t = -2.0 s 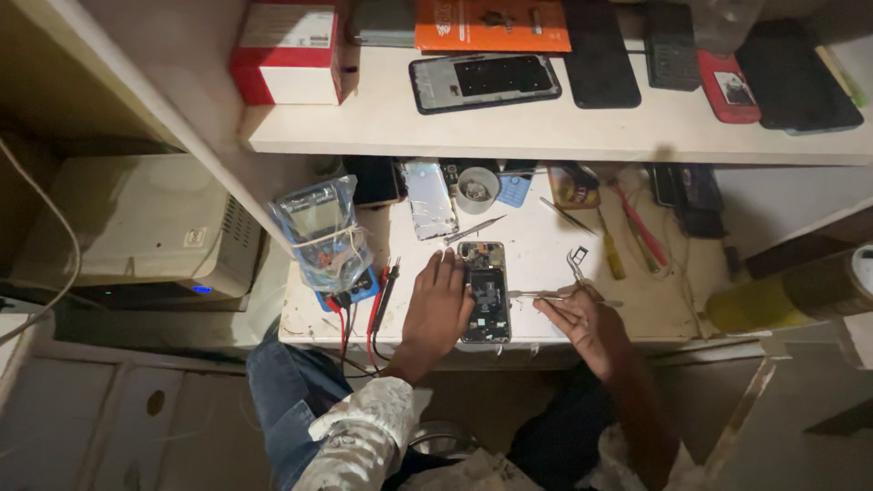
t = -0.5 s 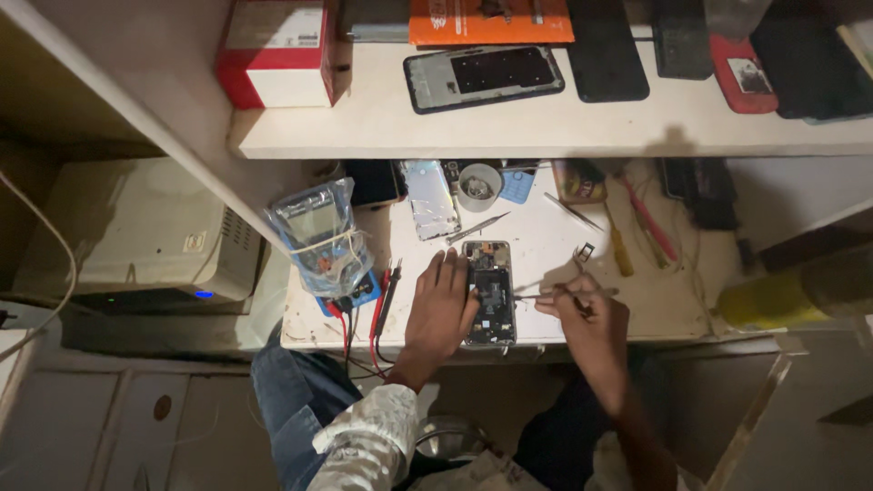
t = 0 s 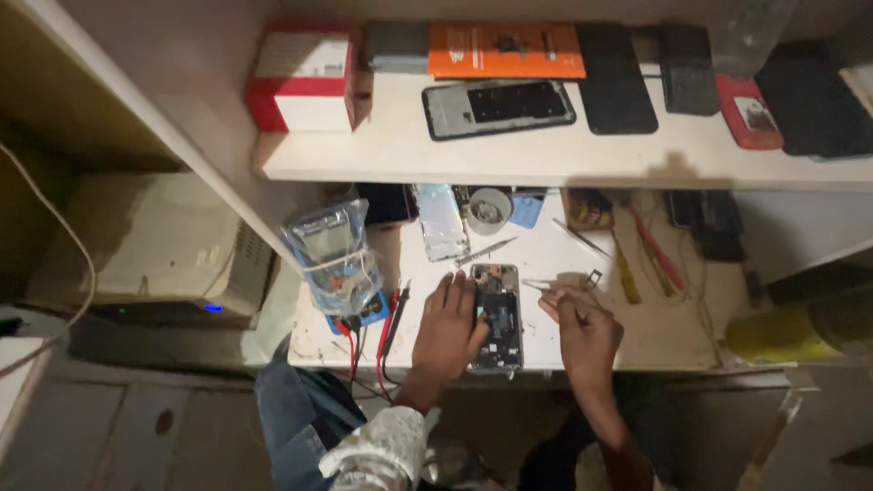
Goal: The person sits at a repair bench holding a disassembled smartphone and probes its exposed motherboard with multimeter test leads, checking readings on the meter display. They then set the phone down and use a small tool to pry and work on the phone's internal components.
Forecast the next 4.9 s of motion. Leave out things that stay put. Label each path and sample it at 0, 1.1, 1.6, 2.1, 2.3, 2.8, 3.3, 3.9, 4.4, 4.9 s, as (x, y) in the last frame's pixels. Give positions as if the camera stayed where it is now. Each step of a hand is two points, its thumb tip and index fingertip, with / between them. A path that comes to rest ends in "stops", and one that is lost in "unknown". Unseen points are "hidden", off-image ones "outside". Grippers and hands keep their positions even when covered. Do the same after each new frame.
thin metal pry tool: (566, 292) (552, 305) (549, 303) (560, 263) (565, 270) (562, 271) (546, 282) (539, 277) (538, 277) (534, 300)
right hand: (561, 295)/(552, 290) (536, 299)/(534, 288) (531, 290)/(525, 283) (538, 269)/(539, 263) (571, 277)/(558, 274) (544, 274)/(544, 268) (522, 264)/(527, 270) (508, 272)/(517, 276) (512, 275)/(518, 281) (543, 273)/(532, 278)

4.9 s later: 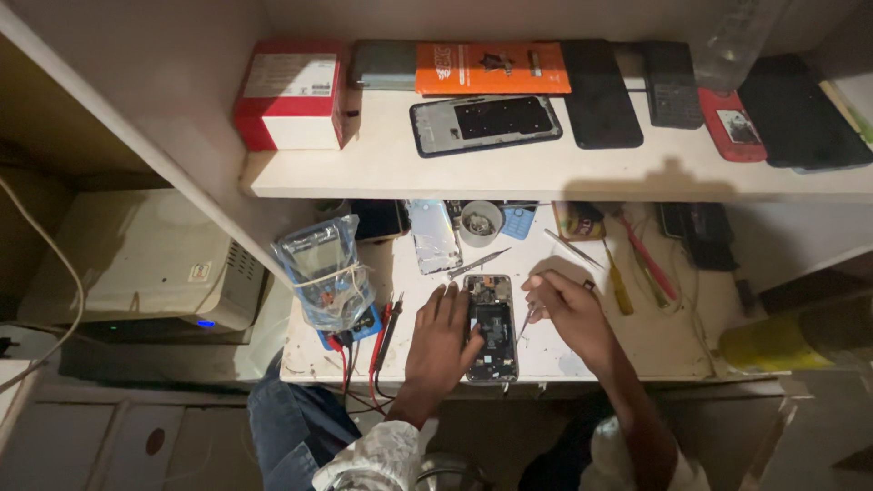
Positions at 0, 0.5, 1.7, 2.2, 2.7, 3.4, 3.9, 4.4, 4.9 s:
thin metal pry tool: (529, 310) (554, 314) (511, 360) (553, 342) (561, 334) (555, 331) (561, 351) (540, 328) (549, 342)
right hand: (538, 283)/(526, 288) (577, 320)/(561, 329) (510, 365)/(504, 355) (548, 337)/(533, 335) (584, 332)/(563, 330) (564, 315)/(546, 335) (574, 287)/(565, 315) (510, 316)/(523, 322) (524, 308)/(530, 322)

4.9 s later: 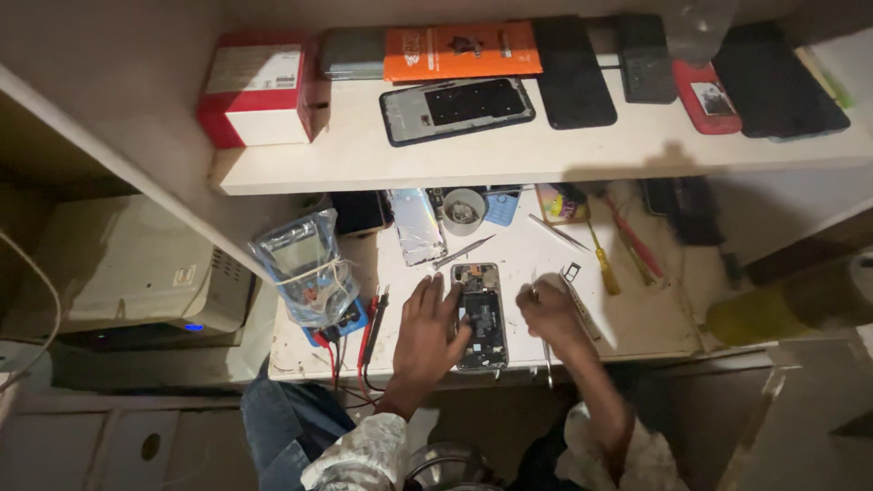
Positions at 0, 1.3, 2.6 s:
thin metal pry tool: (542, 327) (523, 291) (523, 291)
right hand: (517, 295)/(524, 308) (494, 287)/(515, 287) (518, 286)/(532, 292)

